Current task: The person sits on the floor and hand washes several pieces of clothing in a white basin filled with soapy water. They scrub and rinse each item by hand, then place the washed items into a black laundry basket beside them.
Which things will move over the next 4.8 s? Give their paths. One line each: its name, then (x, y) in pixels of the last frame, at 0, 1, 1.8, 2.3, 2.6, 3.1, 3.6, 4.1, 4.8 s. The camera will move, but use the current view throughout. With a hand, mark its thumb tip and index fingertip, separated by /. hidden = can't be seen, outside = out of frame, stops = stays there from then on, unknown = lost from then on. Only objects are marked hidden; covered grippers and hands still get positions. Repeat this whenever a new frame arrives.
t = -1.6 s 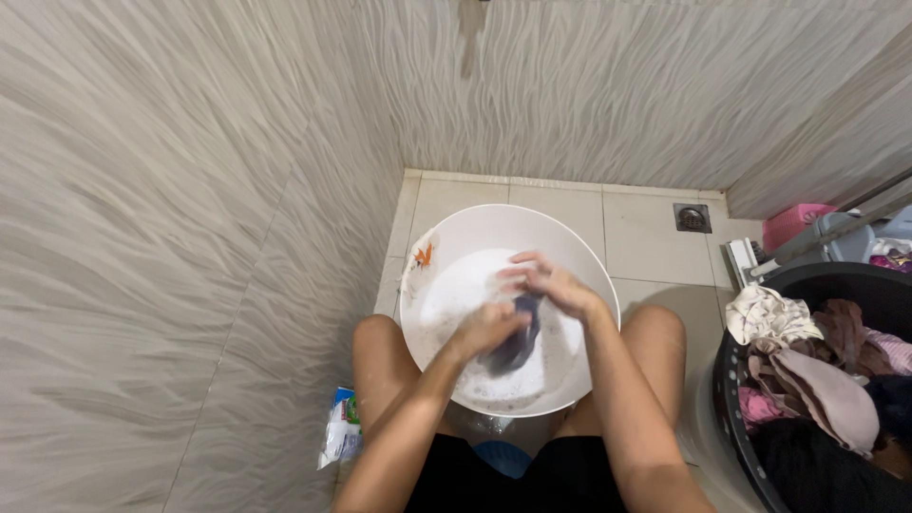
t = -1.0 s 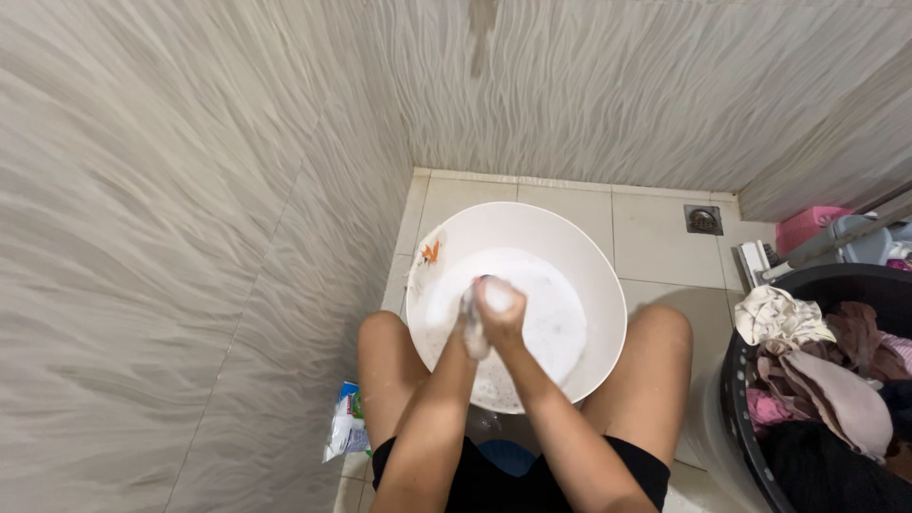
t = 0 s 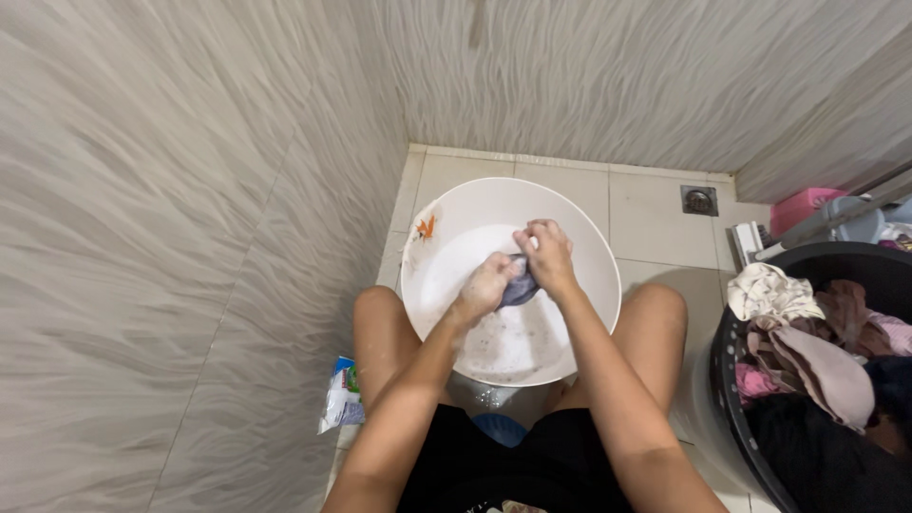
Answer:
gray-purple underwear: (519, 282) (542, 326) (520, 279) (544, 309) (531, 298) (515, 267) (509, 269) (508, 272) (508, 306)
left hand: (515, 267)/(515, 273) (532, 288)/(541, 298) (489, 265)/(499, 262) (517, 281)/(530, 289) (497, 255)/(509, 259) (509, 244)/(514, 252) (496, 266)/(509, 269) (492, 250)/(505, 255) (517, 325)/(515, 286)
right hand: (517, 229)/(524, 234) (557, 228)/(562, 238) (545, 291)/(540, 251) (507, 274)/(509, 286) (559, 250)/(569, 273) (502, 294)/(505, 284) (497, 249)/(498, 254) (517, 252)/(521, 249) (505, 252)/(503, 248)

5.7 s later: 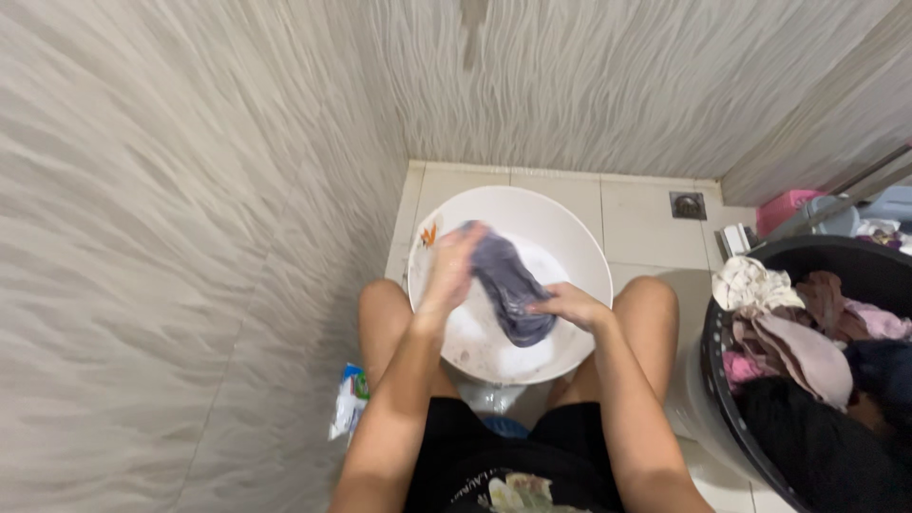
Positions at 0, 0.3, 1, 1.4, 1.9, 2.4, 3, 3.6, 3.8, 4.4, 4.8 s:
gray-purple underwear: (510, 288) (522, 282) (482, 259) (456, 306) (472, 263) (507, 257) (499, 265) (479, 270) (472, 263) (490, 255) (501, 265)
left hand: (476, 231)/(486, 235) (493, 260)/(509, 262) (450, 238)/(459, 244) (463, 333)/(458, 340) (452, 245)/(463, 243) (503, 256)/(515, 259) (485, 250)/(504, 252) (455, 248)/(453, 246) (510, 248)/(514, 249) (488, 258)/(498, 259) (496, 257)/(503, 265)
right hand: (530, 311)/(526, 304) (499, 267)/(501, 262) (516, 235)/(526, 240) (504, 314)/(507, 312) (504, 268)/(495, 262) (514, 220)/(517, 232) (502, 277)/(487, 242) (548, 291)/(538, 265) (506, 277)/(493, 247) (489, 232)/(488, 236) (498, 230)/(505, 231)

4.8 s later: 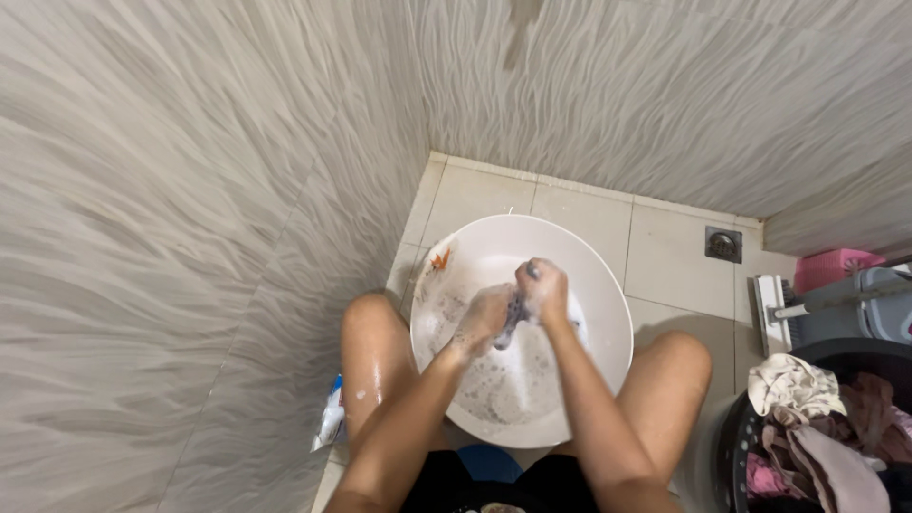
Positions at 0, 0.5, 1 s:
gray-purple underwear: (514, 311) (515, 320) (537, 338)
left hand: (511, 300)/(516, 309) (500, 316)/(499, 315) (521, 291)/(528, 296)
right hand: (518, 271)/(526, 274) (542, 295)/(544, 308) (537, 264)/(535, 277)

